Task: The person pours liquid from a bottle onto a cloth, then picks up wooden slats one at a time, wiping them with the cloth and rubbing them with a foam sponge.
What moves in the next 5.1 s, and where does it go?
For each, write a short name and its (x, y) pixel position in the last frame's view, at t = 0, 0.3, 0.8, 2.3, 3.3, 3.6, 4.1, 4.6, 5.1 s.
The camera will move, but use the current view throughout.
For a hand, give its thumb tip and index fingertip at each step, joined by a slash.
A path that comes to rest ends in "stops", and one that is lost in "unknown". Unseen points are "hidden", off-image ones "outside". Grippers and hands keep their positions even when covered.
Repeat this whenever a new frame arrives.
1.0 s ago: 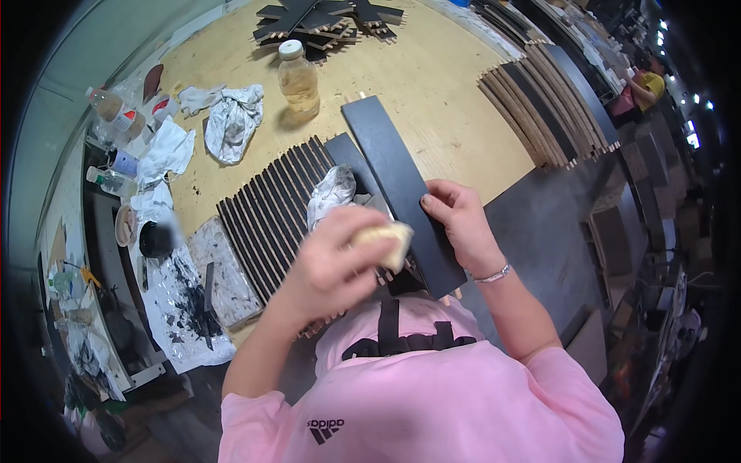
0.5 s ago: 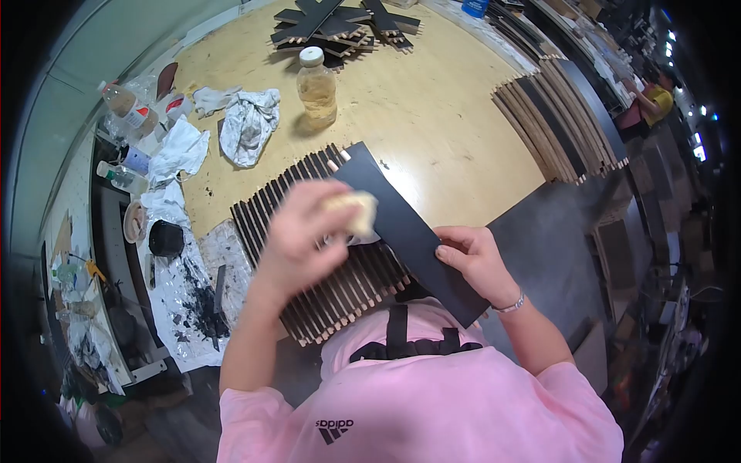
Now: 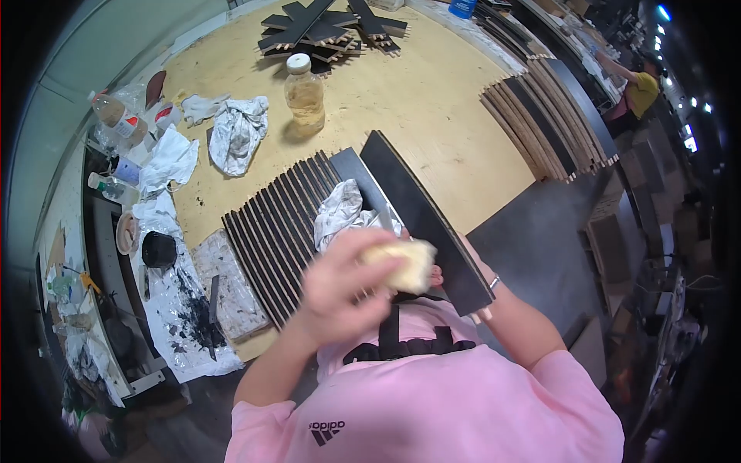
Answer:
black wooden slat: (426, 220) (410, 222) (417, 231) (438, 198) (428, 224) (428, 234) (455, 206) (450, 209) (447, 221)
yellow foam sponge: (403, 264) (413, 242) (421, 253) (183, 284) stops
stained white cloth: (346, 213) (346, 213) (346, 213) (370, 194) (438, 205) (324, 162) (403, 261) (401, 266) (446, 180)
left hand: (379, 287)/(396, 259) (405, 268)/(425, 243) (399, 268)/(426, 248) (348, 207)/(368, 180) (416, 249)/(434, 233) (326, 167)/(325, 158) (420, 276)/(416, 255) (418, 280)/(413, 258) (442, 191)/(437, 161)
right hand: (426, 228)/(405, 238) (418, 233)/(401, 241) (419, 240)/(404, 258) (448, 204)/(450, 207) (441, 224)/(446, 224) (442, 253)/(448, 250) (456, 225)/(466, 213) (459, 211)/(455, 201) (479, 191)/(436, 202)

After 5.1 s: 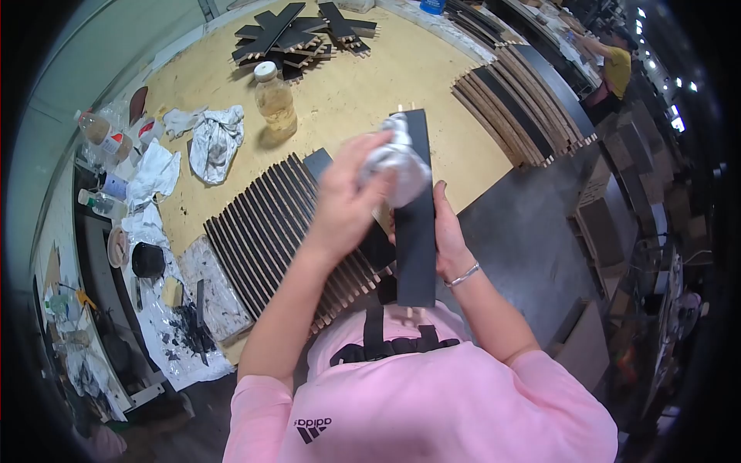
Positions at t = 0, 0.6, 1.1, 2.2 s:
black wooden slat: (415, 211) (430, 177) (397, 232) (364, 243)
stained white cloth: (397, 166) (432, 245) (395, 209) (288, 218)
left hand: (397, 178)/(392, 150) (404, 287)/(429, 270) (392, 228)/(391, 202) (243, 262)/(237, 251)
right hand: (446, 178)/(402, 192) (463, 151)/(418, 163) (414, 200)/(384, 229) (379, 239)/(359, 252)

